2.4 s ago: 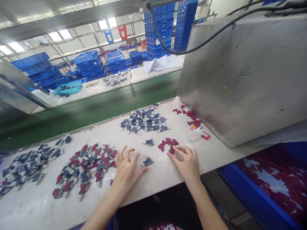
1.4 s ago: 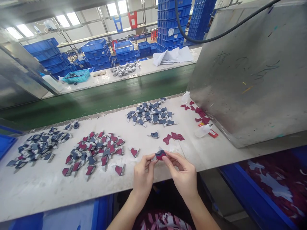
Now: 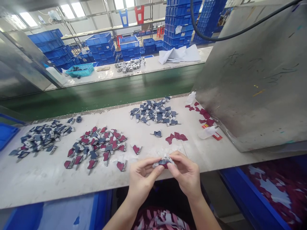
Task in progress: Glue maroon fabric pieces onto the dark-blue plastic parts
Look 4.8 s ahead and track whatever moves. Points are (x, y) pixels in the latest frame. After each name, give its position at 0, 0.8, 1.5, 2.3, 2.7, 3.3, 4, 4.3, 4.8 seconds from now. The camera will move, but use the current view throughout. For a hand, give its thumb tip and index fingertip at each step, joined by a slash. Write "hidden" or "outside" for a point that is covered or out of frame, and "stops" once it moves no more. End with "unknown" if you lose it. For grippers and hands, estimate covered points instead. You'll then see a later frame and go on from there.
dark-blue plastic part: (163, 162) (158, 160) (158, 159) (157, 161) (157, 160) hidden hidden hidden hidden
dark-blue plastic part: (157, 134) (157, 134) (157, 134) (157, 134) (157, 134) (157, 133) (161, 150) stops
translucent glue bottle: (208, 133) (208, 133) (208, 133) (208, 133) (208, 133) (208, 133) (183, 154) (183, 153) (185, 155)
maroon fabric piece: (165, 166) (161, 163) (160, 157) (158, 159) (156, 157) hidden hidden hidden hidden
left hand: (164, 167)/(163, 160) (158, 164)/(157, 159) (154, 159)/(157, 154) (154, 161)/(155, 158) (155, 157)/(155, 157) (154, 135)/(155, 131) (158, 153)/(159, 152) stops
right hand: (167, 162)/(164, 161) (162, 162)/(157, 155) (159, 161)/(162, 147) (156, 163)/(158, 157) (154, 162)/(156, 158) (190, 139)/(196, 131) (174, 150)/(176, 149) (175, 149)/(175, 148) (178, 150)/(178, 151)

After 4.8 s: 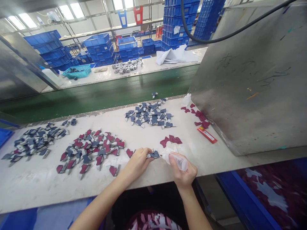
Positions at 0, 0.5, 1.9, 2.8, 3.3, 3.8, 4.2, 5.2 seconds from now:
dark-blue plastic part: (154, 155) (153, 155) (153, 153) (152, 154) (152, 155) (153, 153) (154, 155) (155, 165)
dark-blue plastic part: (154, 95) (154, 95) (154, 95) (129, 101) hidden hidden hidden hidden
translucent glue bottle: (177, 160) (172, 161) (193, 154) (207, 144) stops
maroon fabric piece: (165, 141) (165, 141) (165, 141) (165, 141) (168, 139) (152, 157) (154, 158) (158, 169)
left hand: (151, 158)/(152, 156) (151, 159)/(152, 156) (151, 158)/(150, 154) (126, 103)/(126, 101) (148, 158)/(149, 151) (151, 160)/(152, 155) (154, 162)/(154, 156) (157, 171)/(155, 163)
right hand: (170, 155)/(170, 155) (166, 156)/(166, 156) (188, 150)/(188, 150) (168, 144)/(164, 139) (164, 143)/(166, 145) (155, 156)/(156, 155) (157, 158)/(158, 158) (160, 169)/(155, 162)

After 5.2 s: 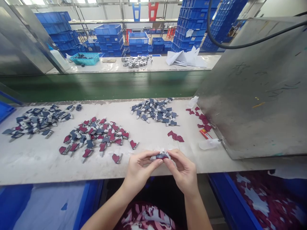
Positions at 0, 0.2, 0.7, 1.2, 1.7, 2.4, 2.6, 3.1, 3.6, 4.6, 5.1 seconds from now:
dark-blue plastic part: (162, 155) (162, 156) (162, 158) (160, 155) (156, 156) (157, 157) (156, 152) (141, 150) (115, 130) hidden hidden
dark-blue plastic part: hidden hidden hidden hidden (171, 85) (171, 85) (171, 85) (171, 85) (171, 85) (171, 85) (160, 85)
maroon fabric piece: (163, 159) (163, 159) (162, 158) (162, 158) (158, 154) (158, 155) (156, 154) (142, 152) hidden hidden hidden
left hand: (163, 160)/(161, 153) (164, 161)/(163, 155) (163, 162)/(163, 157) (158, 160)/(161, 153) (153, 156)/(157, 155) (153, 157)/(156, 155) (153, 157)/(155, 150) (141, 153)/(139, 147) (119, 130)/(118, 127) (128, 128)/(132, 126) (155, 94)/(156, 89)
right hand: (165, 159)/(162, 153) (166, 159)/(163, 152) (165, 159)/(162, 152) (163, 156)/(160, 152) (157, 158)/(161, 151) (158, 159)/(168, 145) (159, 157)/(157, 149) (149, 158)/(147, 149) (193, 146)/(202, 141) (193, 143)/(200, 140) (193, 145)/(210, 139)

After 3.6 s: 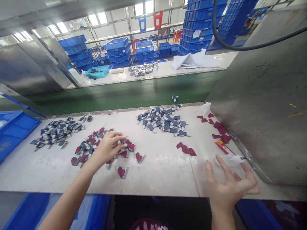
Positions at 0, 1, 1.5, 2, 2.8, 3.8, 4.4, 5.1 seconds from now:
dark-blue plastic part: (175, 98) (175, 98) (164, 96) (157, 95) (151, 173) (153, 168) stops
translucent glue bottle: (231, 161) (231, 161) (233, 164) (231, 165) (206, 184) (181, 177) (181, 175) (184, 176)
left hand: (124, 142)/(124, 139) (133, 140)/(138, 137) (162, 101)/(163, 95) (157, 99)/(158, 97) (158, 180)/(157, 162) (156, 169)/(157, 165) stops
right hand: (207, 162)/(219, 157) (207, 160)/(216, 154) (207, 161)/(229, 154) (205, 163)/(234, 158) (191, 177)/(200, 175) (174, 173)/(175, 170) (174, 171)/(175, 168) (177, 171)/(178, 168)

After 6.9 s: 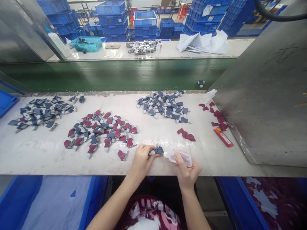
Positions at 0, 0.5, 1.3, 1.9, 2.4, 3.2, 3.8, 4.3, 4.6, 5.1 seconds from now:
dark-blue plastic part: (158, 150) (158, 150) (158, 150) (154, 146) (154, 149) (159, 159) (158, 156) (154, 154) (153, 157) (137, 152)
translucent glue bottle: (180, 158) (220, 142) (215, 137) stops
maroon fabric piece: (181, 132) (181, 132) (180, 129) (155, 150) (156, 152) (160, 162) (162, 159) (155, 152) (154, 154) hidden
left hand: (157, 153)/(156, 150) (156, 151)/(156, 149) (155, 151)/(155, 148) (151, 153)/(151, 145) (156, 154)/(153, 147) (161, 165)/(158, 156) (156, 162)/(155, 153) (151, 156)/(153, 147) (153, 159)/(156, 152) (128, 90)/(126, 90)
right hand: (175, 153)/(174, 154) (209, 139)/(227, 141) (181, 130)/(177, 131) (157, 152)/(158, 150) (159, 154)/(156, 152) (163, 160)/(159, 154) (161, 158)/(158, 153) (155, 157)/(161, 146) (156, 158)/(155, 158) (135, 155)/(133, 154)

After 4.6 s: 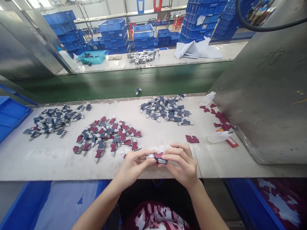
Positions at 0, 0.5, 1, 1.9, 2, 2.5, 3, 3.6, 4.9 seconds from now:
dark-blue plastic part: (159, 158) (143, 153) hidden hidden hidden hidden hidden hidden hidden
dark-blue plastic part: (138, 91) (138, 91) (129, 85) (168, 156) (165, 155) (163, 151) stops
translucent glue bottle: (218, 137) (218, 137) (218, 137) (222, 144) (216, 156) (186, 156) (185, 153) (189, 159) (181, 156)
left hand: (158, 160)/(161, 154) (131, 96)/(130, 97) (134, 90)/(131, 88) (166, 157)/(168, 154) (163, 155)/(165, 153) (159, 153)/(162, 150) stops
right hand: (161, 159)/(160, 159) (142, 157)/(140, 156) (122, 147)/(118, 139) (199, 145)/(221, 137) (198, 150)/(214, 145) (179, 153)/(179, 151) (177, 151)/(177, 149) (182, 154)/(182, 152) (173, 153)/(173, 152)

